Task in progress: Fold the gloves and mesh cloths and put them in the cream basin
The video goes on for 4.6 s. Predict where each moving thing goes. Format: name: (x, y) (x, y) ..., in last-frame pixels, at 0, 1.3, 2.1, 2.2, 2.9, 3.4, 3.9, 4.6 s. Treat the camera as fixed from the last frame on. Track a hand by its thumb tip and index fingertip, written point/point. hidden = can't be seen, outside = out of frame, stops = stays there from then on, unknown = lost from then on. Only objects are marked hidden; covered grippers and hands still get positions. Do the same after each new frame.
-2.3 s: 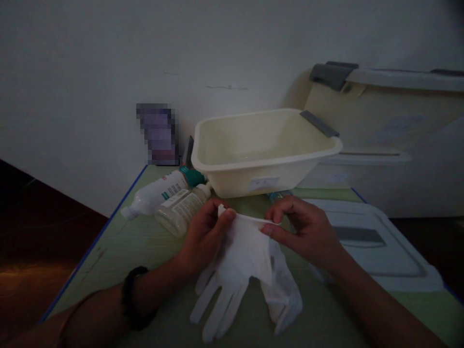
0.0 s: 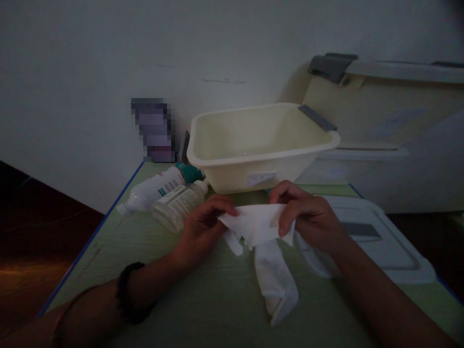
white fabric glove: (257, 222) (254, 226) (256, 217) (258, 219) (252, 215) (250, 212) stops
left hand: (238, 220)/(235, 218) (237, 211)/(235, 205) (233, 209)/(217, 206) (235, 213)/(214, 213) (230, 202)/(230, 217) (233, 203)/(226, 206) (235, 205)/(225, 199) (237, 207)/(223, 194)
right hand: (277, 217)/(277, 232) (265, 219)/(257, 212) (271, 196)/(270, 194) (271, 196)/(269, 194) (262, 209)/(263, 198) (267, 199)/(266, 190) (264, 200)/(258, 201) (278, 191)/(259, 195)

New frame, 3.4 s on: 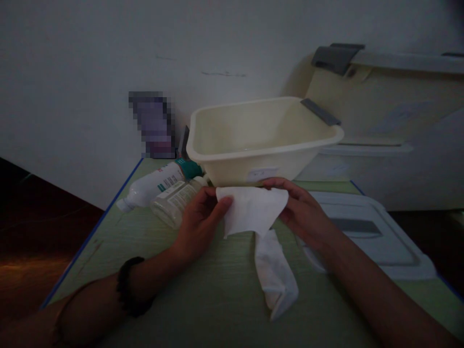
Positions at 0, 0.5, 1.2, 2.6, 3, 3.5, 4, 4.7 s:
white fabric glove: (251, 208) (250, 210) (247, 209) (238, 210) (242, 217) (253, 219) (252, 217) (260, 206)
left hand: (233, 198)/(226, 202) (235, 200)/(225, 195) (237, 203)/(223, 190) (233, 199)/(226, 193) (242, 214)/(230, 203) (239, 206)/(236, 206) (236, 201)/(234, 201) (253, 231)/(243, 204)
right hand: (268, 195)/(267, 186) (265, 196)/(258, 197) (279, 186)/(260, 191) (259, 205)/(259, 209) (259, 202)/(256, 210) (269, 190)/(264, 197) (261, 222)/(262, 203) (269, 212)/(276, 192)

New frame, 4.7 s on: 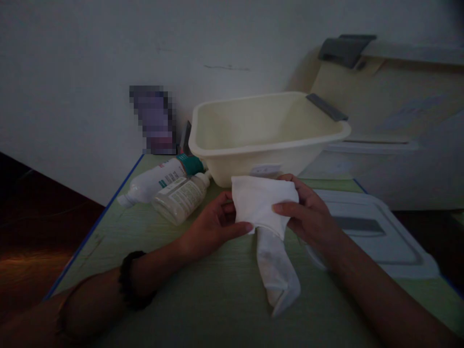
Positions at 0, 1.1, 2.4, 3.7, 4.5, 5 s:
white fabric glove: (262, 203) (259, 202) (256, 205) (246, 209) (243, 210) (242, 215)
left hand: (255, 228)/(246, 201) (253, 230)/(247, 195) (255, 235)/(250, 197) (234, 202)/(244, 204) (232, 198)/(237, 199) (232, 199)/(236, 205)
right hand: (272, 210)/(279, 189) (267, 209)/(274, 191) (265, 211)/(272, 192) (264, 207)/(262, 199) (268, 197)/(272, 195) (266, 200)/(267, 198)

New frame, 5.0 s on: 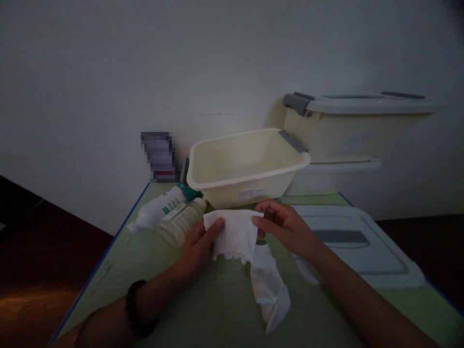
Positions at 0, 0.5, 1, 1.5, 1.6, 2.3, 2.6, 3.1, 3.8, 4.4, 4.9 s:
white fabric glove: (235, 233) (230, 234) (234, 239) (233, 242) (233, 244) (231, 246) (237, 237) (236, 238) (252, 243) (249, 231) (242, 232)
left hand: (225, 219)/(231, 224) (223, 217)/(224, 225) (225, 224)/(227, 233) (227, 225)/(230, 234) (227, 225)/(230, 234) (228, 227)/(230, 231) (223, 220)/(225, 223) (225, 221)/(225, 222) (232, 231)/(232, 227) (236, 232)/(234, 224) (239, 237)/(240, 211)
right hand: (253, 218)/(256, 216) (247, 225)/(250, 223) (252, 223)/(255, 223) (249, 227)/(250, 226) (248, 227)/(250, 227) (245, 231)/(246, 231) (256, 220)/(256, 221) (245, 227)/(245, 223) (253, 231)/(255, 227) (250, 224)/(250, 219) (243, 237)/(237, 230)

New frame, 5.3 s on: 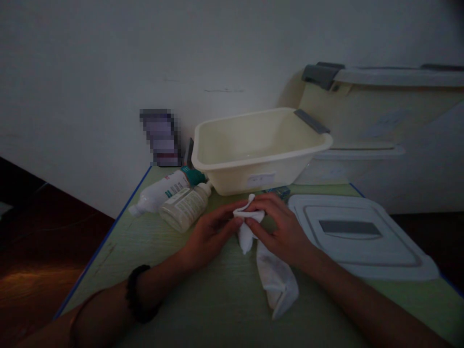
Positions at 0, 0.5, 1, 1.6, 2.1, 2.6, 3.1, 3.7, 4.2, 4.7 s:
white fabric glove: (247, 223) (247, 228) (247, 232) (239, 240) (244, 242) (244, 237) (242, 226) (258, 180) (253, 162) (258, 136)
left hand: (243, 220)/(249, 204) (240, 219)/(244, 212) (239, 216)/(241, 215) (242, 220)/(238, 218) (243, 223)/(241, 219) (243, 223)/(241, 220) (246, 230)/(244, 224) (265, 184)/(261, 186) (247, 175)/(250, 149) (233, 142)/(233, 120)
right hand: (249, 221)/(245, 212) (248, 221)/(253, 218) (248, 220)/(260, 218) (245, 231)/(246, 225) (248, 225)/(247, 222) (249, 223)/(249, 218) (253, 219)/(256, 215) (271, 161)/(264, 149) (275, 148)/(273, 139) (286, 136)/(277, 120)

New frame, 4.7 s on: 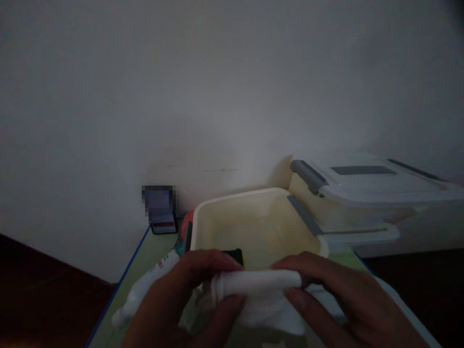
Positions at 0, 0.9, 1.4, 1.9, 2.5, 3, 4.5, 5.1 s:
white fabric glove: (260, 298) (266, 325) outside outside outside (261, 336) (275, 251) (276, 280)
left hand: (233, 298)/(233, 274) (272, 324)/(258, 299) outside/(255, 323) outside/(241, 321) (261, 344)/(248, 318) outside/(249, 307) (234, 275)/(229, 255) (201, 243)/(198, 227)
right hand: (287, 291)/(276, 271) (278, 326)/(268, 314) (278, 347)/(259, 308) outside/(255, 344) (265, 344)/(250, 321) (274, 316)/(261, 298) (290, 261)/(286, 248) (289, 278)/(289, 278)

